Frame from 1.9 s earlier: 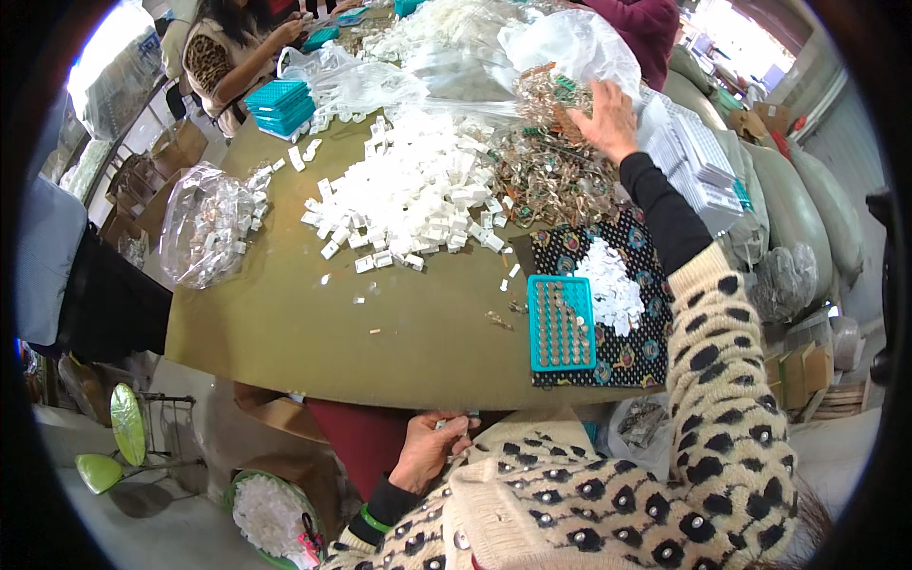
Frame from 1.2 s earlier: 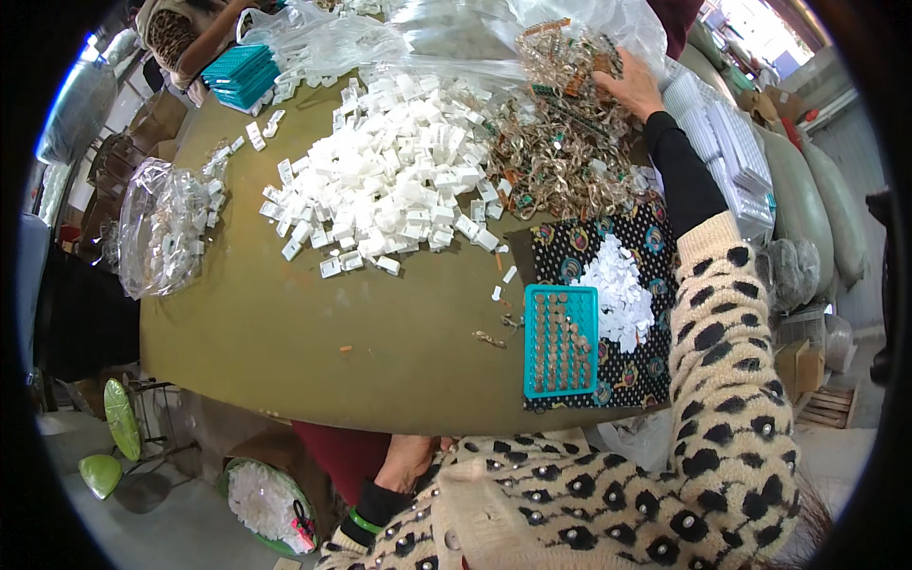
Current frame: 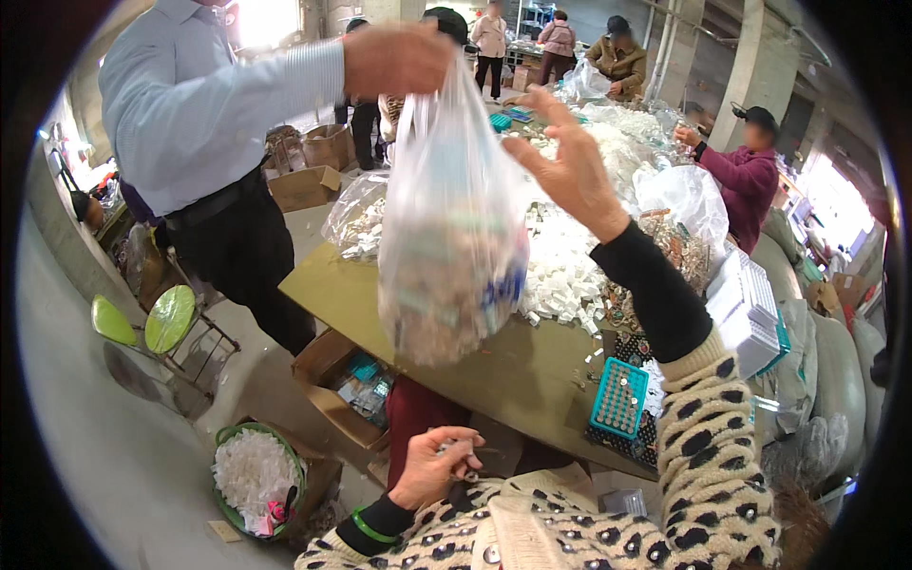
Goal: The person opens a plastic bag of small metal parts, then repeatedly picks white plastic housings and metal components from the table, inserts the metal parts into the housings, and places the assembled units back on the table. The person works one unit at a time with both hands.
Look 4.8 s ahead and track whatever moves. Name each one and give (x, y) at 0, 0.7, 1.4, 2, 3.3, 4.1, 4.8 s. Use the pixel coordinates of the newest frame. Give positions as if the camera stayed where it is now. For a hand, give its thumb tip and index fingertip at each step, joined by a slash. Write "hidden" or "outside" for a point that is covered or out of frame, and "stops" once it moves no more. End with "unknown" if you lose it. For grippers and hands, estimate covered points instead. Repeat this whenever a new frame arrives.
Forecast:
white plastic shopping bag with blue print, full of parts: (452, 249) (450, 279) (458, 293) (449, 287) (434, 302) (506, 290) (522, 256)
left hand: (467, 441)/(476, 435) (417, 306)/(418, 299) (454, 413)/(455, 385) (413, 389)/(409, 351) (349, 365)/(349, 323) (380, 335)/(389, 336) (521, 433)/(525, 429)
right hand: (507, 142)/(527, 95) (440, 337)/(427, 322) (516, 230)/(517, 215) (471, 316)/(463, 292) (538, 203)/(539, 161) (572, 121)/(569, 135) (569, 86)/(563, 88)

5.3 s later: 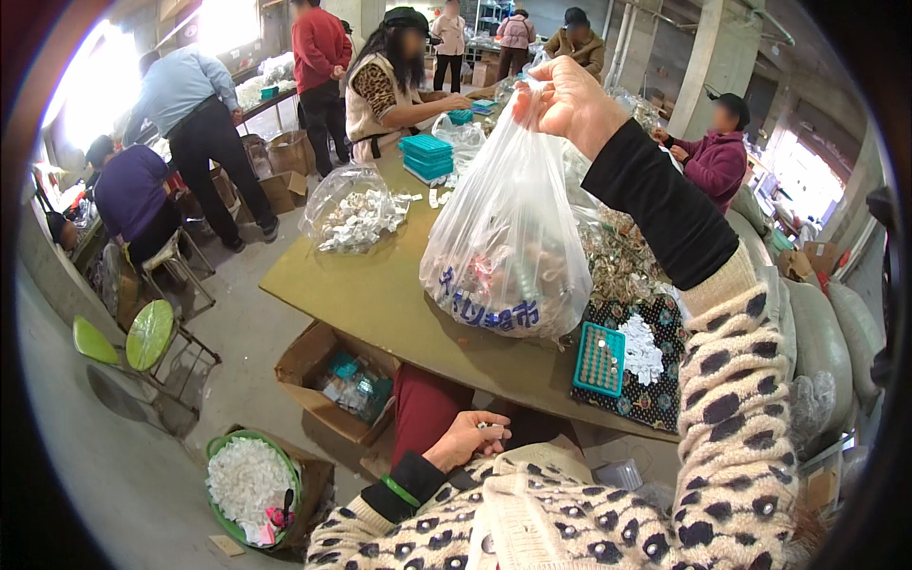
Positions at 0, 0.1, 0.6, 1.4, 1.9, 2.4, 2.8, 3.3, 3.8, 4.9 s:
white plastic shopping bag with blue print, full of parts: (506, 249) (506, 247) (512, 268) (514, 274) (500, 267) (521, 269) (562, 137) (589, 164) (593, 155) hidden
small white hinged plastic housing: (493, 429) (493, 429) (490, 424) hidden hidden hidden hidden hidden hidden (572, 382)
left hand: (502, 427)/(505, 424) (502, 427)/(505, 423) (500, 425)/(502, 420) (501, 426)/(500, 423) (499, 428)/(501, 423) (498, 430)/(498, 428) (500, 420)/(501, 418) (501, 416)/(502, 418) (525, 430)/(528, 419) (565, 380)/(573, 368)
right hand: (527, 70)/(520, 82) (525, 72)/(522, 79) (526, 88)/(527, 94) (571, 190)/(577, 191) (557, 101)/(543, 113) (578, 42)/(574, 45) outside (631, 135)/(637, 148) (631, 115)/(625, 117) (586, 388)/(589, 378)

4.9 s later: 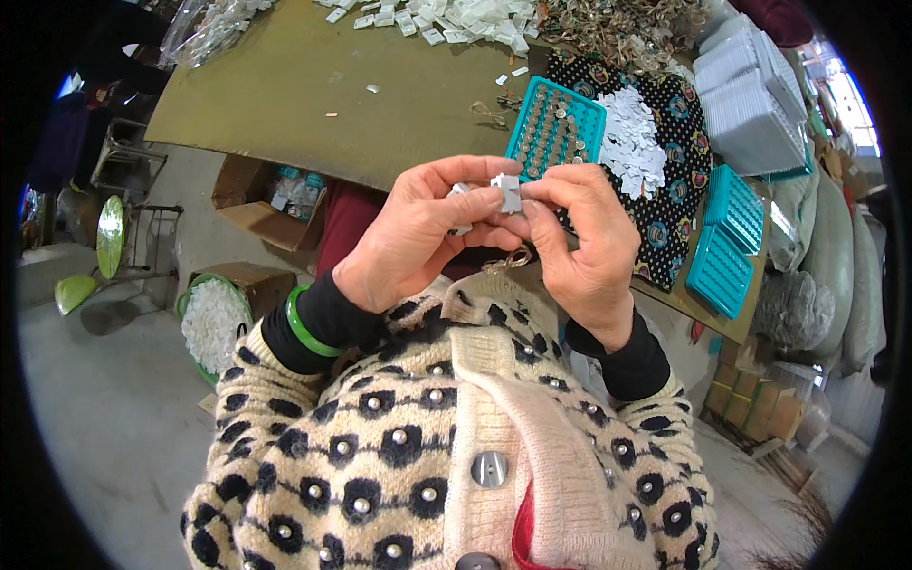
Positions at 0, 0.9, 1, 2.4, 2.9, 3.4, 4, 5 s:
clear plastic bag of assembled white units: (211, 28) (211, 28) (211, 28) (211, 28) (211, 28) (202, 38) (210, 74) (223, 55)
small white hinged plastic housing: (506, 192) (465, 153) (466, 153) (313, 111) hidden hidden hidden hidden
left hand: (492, 190)/(513, 169) (451, 136)/(484, 133) (450, 134)/(484, 133) (343, 87)/(351, 84) (228, 11)/outside (211, 63)/(209, 63) (208, 55)/(203, 56) (400, 40)/(393, 32)
right hand: (530, 206)/(534, 190) (577, 111)/(576, 103) (575, 111)/(574, 103) (600, 155)/(597, 146) (582, 172)/(583, 161) (537, 153)/(534, 141) (525, 160)/(523, 146) (522, 189)/(524, 172)

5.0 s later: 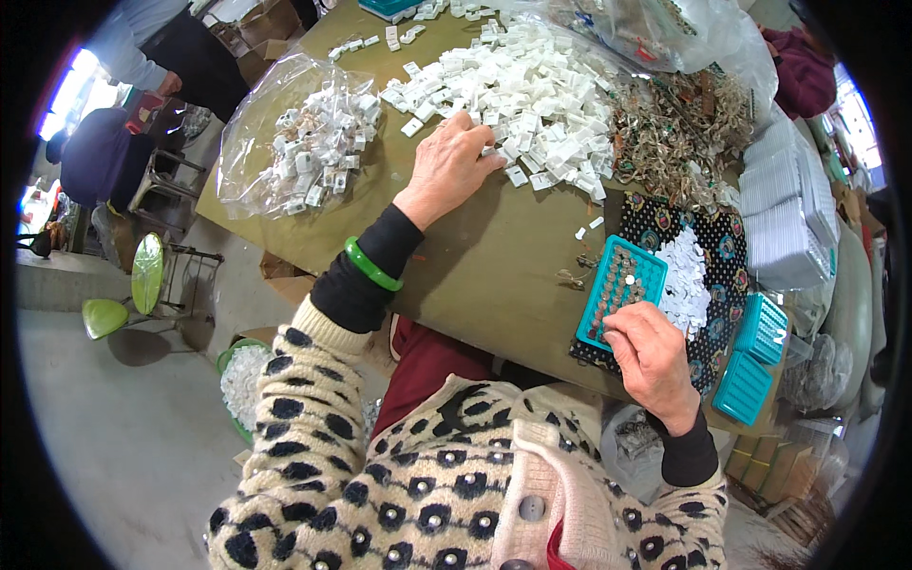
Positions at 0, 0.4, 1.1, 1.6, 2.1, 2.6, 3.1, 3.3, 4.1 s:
small white hinged plastic housing: hidden (473, 181) (482, 231) (488, 250) (490, 242) (490, 268) (493, 292) (492, 293) (509, 297)
small circuit board with coiled wire: (570, 281) (570, 281) (570, 281) (564, 273) (557, 262) (554, 286) (552, 298) (554, 304) (555, 324)
left hand: (495, 156)/(487, 145) (467, 199)/(466, 178) (487, 251)/(493, 220) (498, 276)/(500, 245) (523, 261)/(530, 243) (535, 286)/(539, 272) (539, 296)/(537, 299) (540, 298)/(538, 302) (543, 301)/(541, 310)
right hand: (608, 337)/(613, 326) (608, 344)/(613, 334) (654, 263)/(655, 260) (570, 258)/(576, 255) (586, 239)/(573, 235) (565, 301)/(570, 286) (567, 301)/(567, 300) (568, 308)/(569, 302) (569, 327)/(574, 318)

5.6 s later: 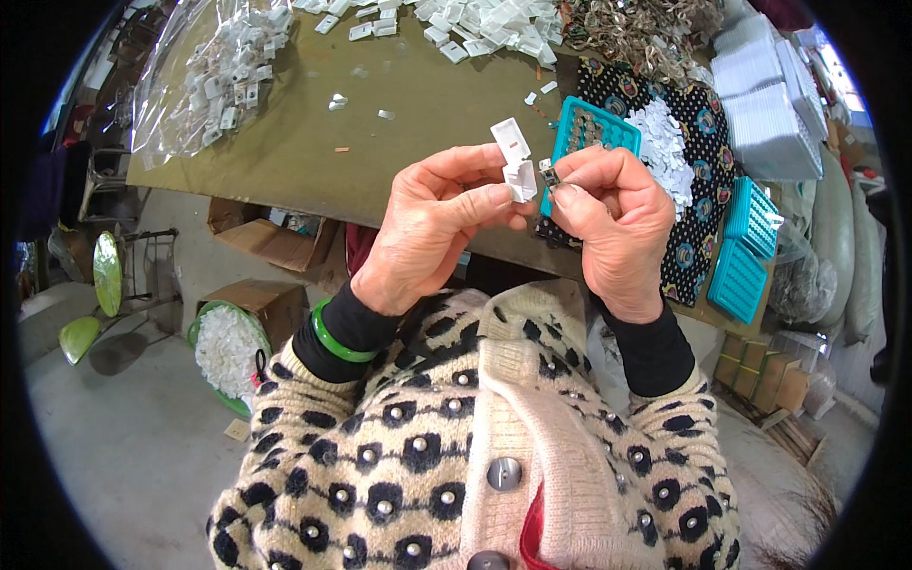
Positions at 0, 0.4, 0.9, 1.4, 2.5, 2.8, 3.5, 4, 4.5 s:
small white hinged plastic housing: (514, 160) (517, 166) (487, 157) (480, 172) (465, 157) (479, 163) (460, 159) (486, 215) (489, 202)
small circuit board with coiled wire: (550, 175) (533, 185) (511, 181) (491, 178) (487, 182) (491, 171) (477, 177) (483, 201) (489, 225)
left hand: (502, 190)/(513, 150) (510, 204)/(509, 168) (492, 185)/(482, 164) (479, 184)/(466, 167) (469, 174)/(463, 144) (482, 177)/(466, 143) (459, 180)/(449, 135) (478, 227)/(482, 205) (486, 219)/(496, 198)
right hand: (559, 189)/(566, 176) (547, 196)/(546, 191) (524, 196)/(527, 192) (506, 184)/(513, 183) (500, 218)/(511, 207) (505, 194)/(513, 191) (493, 201)/(489, 211) (496, 223)/(497, 212) (613, 155)/(617, 153)

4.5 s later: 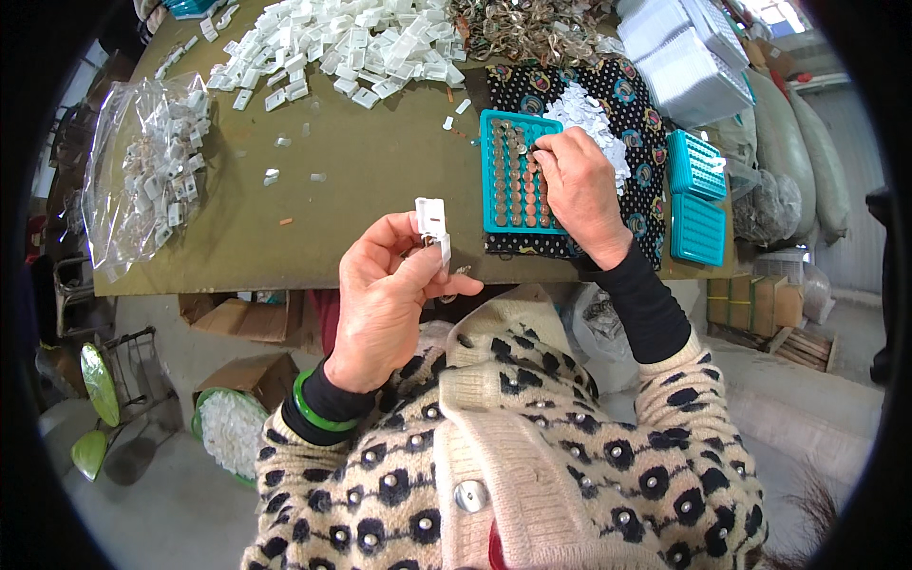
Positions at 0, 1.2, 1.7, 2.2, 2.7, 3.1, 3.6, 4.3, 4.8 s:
small white hinged plastic housing: (433, 235) (463, 194) (460, 200) (455, 208) (471, 188) (465, 193) (457, 205) (456, 224) (470, 236)
small circuit board with coiled wire: (439, 256) (462, 214) (458, 219) (459, 227) (474, 207) (467, 214) (457, 228) (457, 233) hidden
silver button cell battery: (532, 152) (461, 206) (457, 215) hidden hidden hidden hidden hidden hidden
silver button cell battery: hidden hidden hidden (544, 167) (514, 192) (470, 204) hidden hidden hidden
left hand: (435, 252)/(439, 229) (466, 227)/(462, 193) (463, 231)/(458, 203) (450, 220)/(453, 206) (457, 209)/(464, 183) (450, 216)/(457, 193) (445, 233)/(441, 213) (438, 228)/(441, 214) (444, 216)/(453, 223)
right hand: (542, 151)/(545, 148) (479, 219)/(476, 201) (479, 221)/(475, 211) (556, 178)/(550, 163) (523, 193)/(525, 181) (481, 209)/(483, 197) (460, 216)/(452, 179) (469, 204)/(461, 193) (457, 244)/(453, 210)

